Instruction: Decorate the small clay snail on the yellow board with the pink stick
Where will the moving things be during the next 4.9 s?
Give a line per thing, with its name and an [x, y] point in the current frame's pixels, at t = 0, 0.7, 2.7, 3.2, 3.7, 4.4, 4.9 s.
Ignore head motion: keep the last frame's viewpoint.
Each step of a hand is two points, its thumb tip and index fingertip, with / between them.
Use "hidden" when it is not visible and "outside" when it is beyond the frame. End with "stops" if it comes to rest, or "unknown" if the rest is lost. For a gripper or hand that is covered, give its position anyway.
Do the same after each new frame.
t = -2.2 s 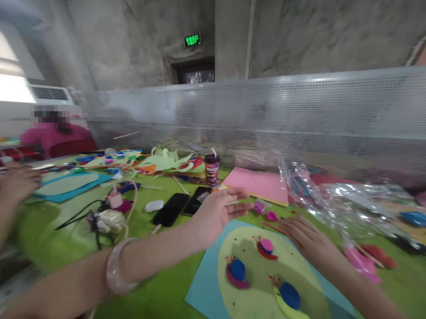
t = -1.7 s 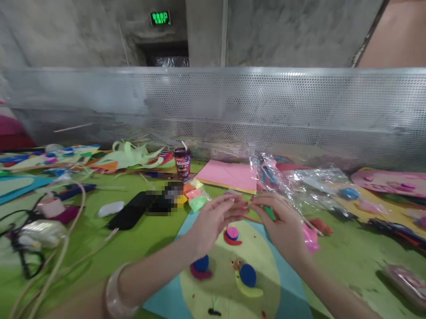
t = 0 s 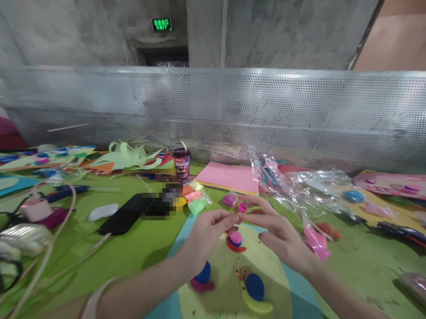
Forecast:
thin pink stick: [238, 218] [246, 224] [245, 218] [240, 215] [242, 217] [251, 223] [239, 221]
left hand: [240, 215]/[241, 222] [237, 216]/[239, 227] [147, 171]/[146, 168] [154, 182]/[154, 178] [162, 169]/[160, 165] [229, 226]/[238, 231] [222, 224]/[233, 226]
right hand: [263, 235]/[236, 217] [265, 240]/[238, 228] [259, 227]/[246, 224] [260, 225]/[245, 222] [261, 226]/[246, 223] [270, 209]/[270, 209] [247, 229]/[247, 223]

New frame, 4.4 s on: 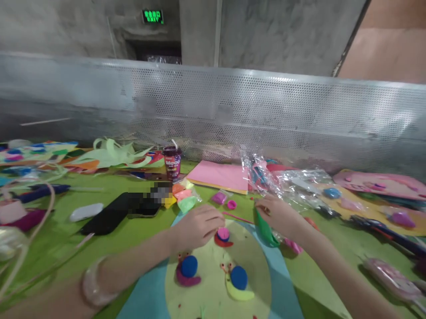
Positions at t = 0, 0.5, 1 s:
thin pink stick: [238, 218] [227, 217] [228, 217]
left hand: [216, 221]/[224, 226] [211, 220]/[221, 221] [207, 227]/[221, 226]
right hand: [256, 204]/[256, 204] [235, 224]/[235, 218] [239, 224]/[238, 220]

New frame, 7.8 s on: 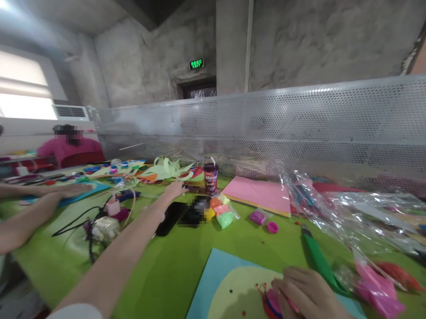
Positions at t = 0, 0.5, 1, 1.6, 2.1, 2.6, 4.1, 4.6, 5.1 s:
thin pink stick: hidden hidden hidden [280, 263] [278, 265] [273, 241] [266, 245] stops

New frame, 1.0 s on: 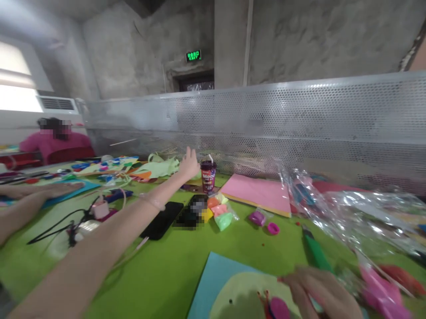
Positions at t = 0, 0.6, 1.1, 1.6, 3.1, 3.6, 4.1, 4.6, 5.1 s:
thin pink stick: hidden [284, 268] [283, 271] [275, 243] [267, 245] [268, 245] [266, 243] [266, 244] [267, 247]
left hand: [201, 162]/[197, 152] [264, 261]/[271, 262] [262, 288]/[277, 255] [265, 278]/[274, 257] [259, 252]/[266, 247] [260, 251]/[262, 254] [258, 256]/[262, 255] [260, 249]/[261, 251] [269, 251]/[265, 248]
right hand: [288, 274]/[286, 286] [285, 237]/[286, 260] [283, 247]/[284, 274] [280, 247]/[271, 244] [277, 250]/[272, 251] [275, 251]/[275, 250] [276, 254]/[275, 252] [276, 252]/[272, 249] [273, 252]/[266, 248]

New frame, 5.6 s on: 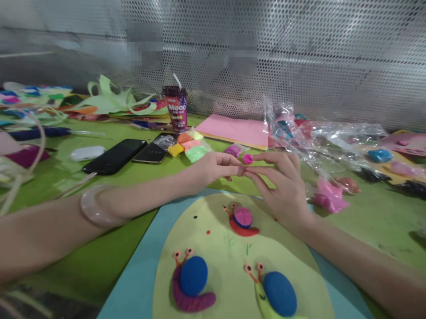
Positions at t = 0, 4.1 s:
thin pink stick: [244, 168] [244, 182]
left hand: [243, 172]/[245, 171] [240, 179]/[241, 184]

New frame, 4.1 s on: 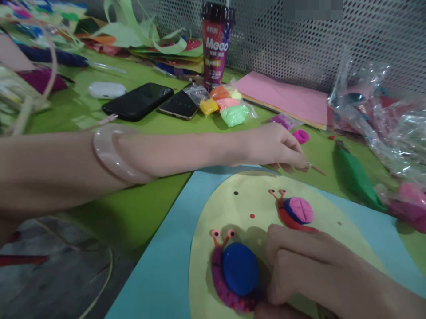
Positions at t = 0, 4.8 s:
left hand: [312, 163]/[306, 171] [310, 173]/[299, 177]

